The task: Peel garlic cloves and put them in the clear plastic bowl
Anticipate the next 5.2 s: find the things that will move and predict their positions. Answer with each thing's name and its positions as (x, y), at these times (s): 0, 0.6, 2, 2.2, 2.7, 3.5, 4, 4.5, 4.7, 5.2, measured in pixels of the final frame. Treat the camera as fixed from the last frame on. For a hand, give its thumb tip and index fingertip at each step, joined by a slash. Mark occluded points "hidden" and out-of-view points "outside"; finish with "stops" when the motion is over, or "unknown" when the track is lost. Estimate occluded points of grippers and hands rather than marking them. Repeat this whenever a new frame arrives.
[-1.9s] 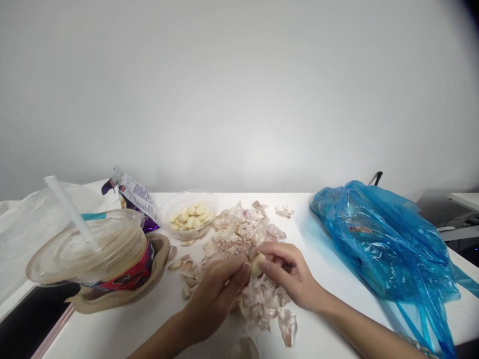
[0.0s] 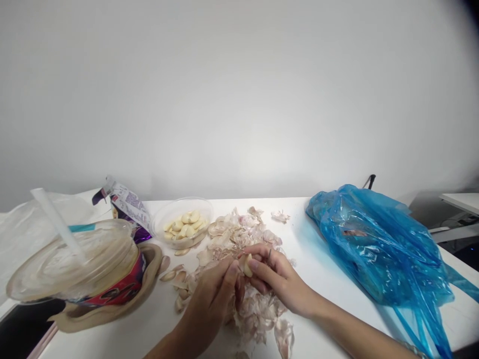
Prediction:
garlic clove: (248, 266) (249, 268) (251, 279) (250, 278) (247, 275) (241, 274) (243, 273) (244, 274) stops
left hand: (238, 267)/(239, 298) (236, 266)/(238, 297) (228, 255)/(231, 286) (233, 258)/(236, 289) (244, 269)/(237, 294) (245, 265)/(237, 290) (231, 259)/(235, 287) (225, 262)/(234, 285) (251, 276)/(234, 285) (248, 271)/(235, 287)
right hand: (252, 261)/(243, 260) (252, 262)/(238, 265) (252, 273)/(246, 271) (251, 274)/(245, 268) (247, 274)/(244, 266) (242, 279)/(243, 275) (243, 274)/(241, 270) (243, 275)/(241, 271) (246, 277)/(242, 270) (249, 279)/(246, 274)

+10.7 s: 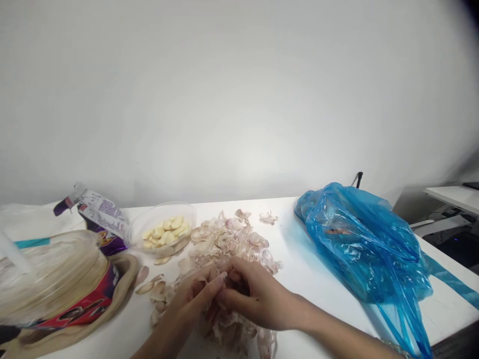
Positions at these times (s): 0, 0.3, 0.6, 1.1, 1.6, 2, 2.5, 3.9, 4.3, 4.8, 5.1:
garlic clove: (222, 289) (222, 290) (221, 298) (225, 288) (222, 282) (220, 275) (221, 277) (216, 280) (220, 276) stops
left hand: (225, 283)/(218, 298) (227, 283)/(218, 299) (224, 275)/(227, 289) (215, 264)/(216, 287) (208, 263)/(210, 287) (202, 267)/(213, 281) (215, 276)/(217, 284) (213, 274)/(211, 295) (218, 268)/(217, 272) (218, 268)/(217, 276) (218, 268)/(218, 270)
right hand: (222, 297)/(223, 289) (222, 297)/(222, 288) (220, 290)/(223, 290) (225, 283)/(225, 279) (224, 277)/(218, 277) (224, 276)/(220, 277) (220, 288)/(222, 276) (216, 291)/(221, 285) (220, 284)/(223, 279) stops

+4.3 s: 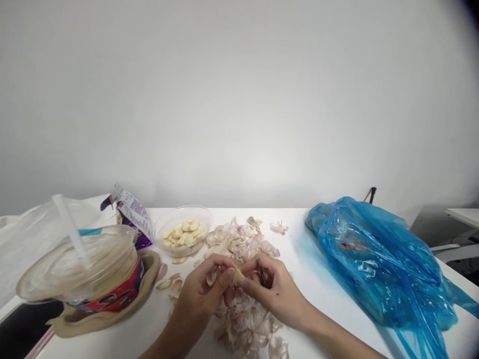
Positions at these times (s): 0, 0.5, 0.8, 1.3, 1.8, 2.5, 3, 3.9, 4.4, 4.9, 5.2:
garlic clove: (238, 276) (238, 276) (239, 277) (240, 281) (241, 282) (243, 290) (244, 278) (239, 285) (241, 282) stops
left hand: (237, 268)/(235, 273) (237, 269)/(234, 277) (236, 269)/(235, 272) (238, 273)/(236, 279) (240, 277)/(238, 281) (243, 283)/(241, 293) (243, 284)/(237, 292) (242, 285)/(240, 291) (241, 286)/(238, 287) (240, 282)/(238, 276) (244, 287)/(242, 294)
right hand: (239, 283)/(240, 280) (240, 279)/(240, 282) (239, 280)/(239, 279) (241, 282)/(241, 285) (242, 282)/(241, 284) (241, 287)/(245, 302) (247, 274)/(244, 284) (240, 285)/(240, 297) (245, 283)/(241, 294) (244, 281)/(244, 294) (244, 278)/(247, 293)

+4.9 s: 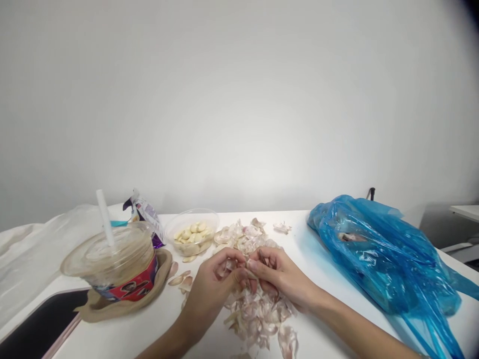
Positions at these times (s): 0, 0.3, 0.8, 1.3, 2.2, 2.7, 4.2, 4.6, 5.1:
garlic clove: (248, 266) (250, 265) (250, 266) (251, 267) (253, 266) (253, 267) (255, 265) stops
left hand: (247, 268)/(245, 263) (251, 272)/(249, 277) (249, 271)/(248, 269) (252, 274)/(246, 265) (250, 272)/(248, 269) (250, 272)/(249, 282) (250, 276)/(260, 259) (244, 277)/(252, 267) (250, 274)/(252, 261)
right hand: (250, 261)/(251, 276) (250, 260)/(254, 276) (250, 257)/(251, 272) (250, 265)/(252, 274) (252, 270)/(252, 276) (255, 257)/(258, 272) (260, 251)/(260, 266) (261, 249)/(262, 265) (263, 247)/(263, 263)

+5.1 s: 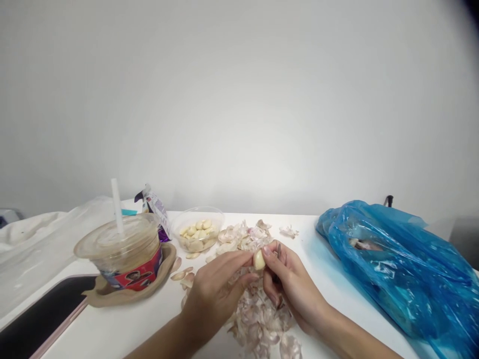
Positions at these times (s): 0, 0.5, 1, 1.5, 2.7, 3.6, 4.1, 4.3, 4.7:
garlic clove: (259, 260) (258, 262) (257, 262) (249, 272) (249, 280) (248, 291) (250, 277) (250, 277) (249, 273)
left hand: (251, 273)/(254, 259) (246, 271)/(255, 262) (244, 279)/(254, 269) (241, 264)/(249, 262) (245, 265)/(252, 265) (250, 273)/(259, 275) (242, 262)/(253, 256) (249, 266)/(256, 257) (245, 262)/(251, 262)
right hand: (267, 245)/(265, 262) (264, 248)/(264, 263) (263, 248)/(264, 262) (255, 260)/(259, 267) (251, 265)/(254, 274) (247, 278)/(252, 281) (252, 263)/(254, 270) (253, 260)/(254, 269) (254, 260)/(257, 265)

